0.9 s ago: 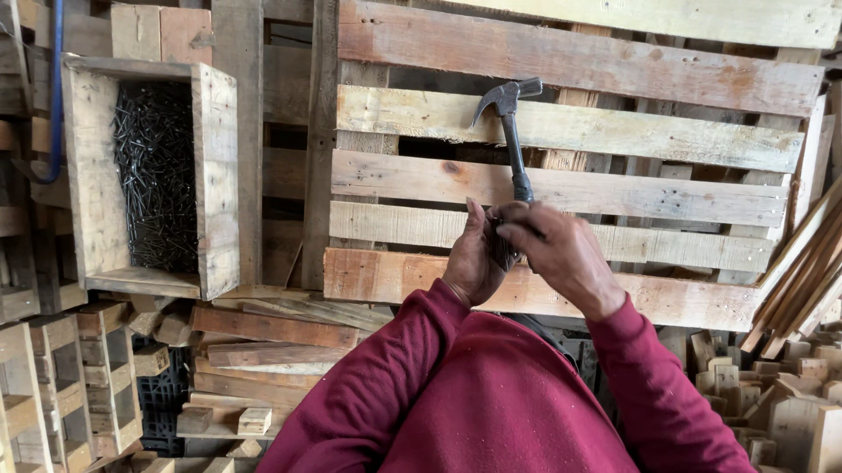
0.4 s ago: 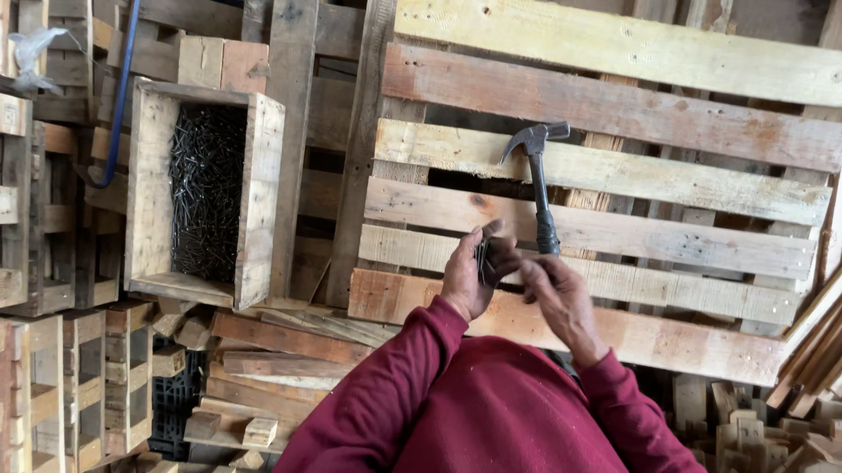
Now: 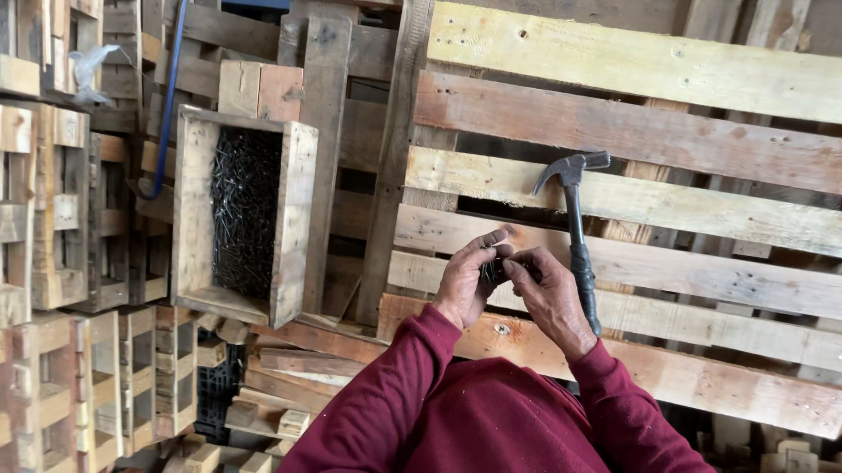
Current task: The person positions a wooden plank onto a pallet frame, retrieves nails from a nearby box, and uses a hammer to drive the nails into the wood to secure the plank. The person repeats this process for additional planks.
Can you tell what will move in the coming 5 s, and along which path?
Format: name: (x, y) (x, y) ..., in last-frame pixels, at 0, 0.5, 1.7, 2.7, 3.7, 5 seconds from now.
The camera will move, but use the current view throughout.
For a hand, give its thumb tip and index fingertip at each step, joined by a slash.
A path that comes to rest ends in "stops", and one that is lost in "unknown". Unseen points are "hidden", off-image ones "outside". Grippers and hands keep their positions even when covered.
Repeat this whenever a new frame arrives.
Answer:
claw hammer with dark grip: (576, 229) (576, 229) (509, 147) (489, 141) (506, 189) (598, 104)
handful of dark nails: (492, 269) (466, 191) (419, 89) (425, 94) hidden hidden
left hand: (489, 245)/(501, 235) (475, 181)/(478, 174) (435, 72)/(431, 74) (443, 86)/(439, 81) (404, 84)/(403, 91) (382, 70)/(377, 85)
right hand: (508, 267)/(510, 264) (513, 201)/(520, 189) (511, 183)/(517, 207) (497, 180)/(504, 197) (510, 229)/(512, 241) (539, 146)/(519, 114)

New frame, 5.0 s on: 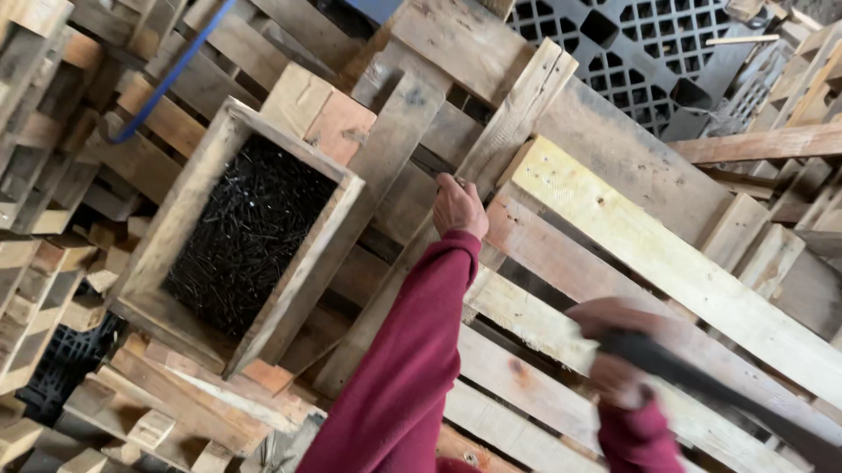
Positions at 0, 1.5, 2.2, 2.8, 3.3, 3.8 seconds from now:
claw hammer with dark grip: (717, 392) (546, 305) (706, 348) (751, 380) (544, 364) (529, 380)
handful of dark nails: hidden (482, 233) (450, 210) (447, 209) (429, 238) (454, 269)
left hand: (467, 172)/(454, 180) (510, 223)/(508, 215) (457, 194)/(457, 195) (458, 192)/(455, 201) (453, 222)/(451, 226) (472, 260)/(467, 253)
right hand: (634, 376)/(618, 328) (548, 341)/(537, 350) (666, 349)/(634, 350) (605, 354)/(594, 342) (527, 394)/(517, 394) (514, 413)/(508, 415)

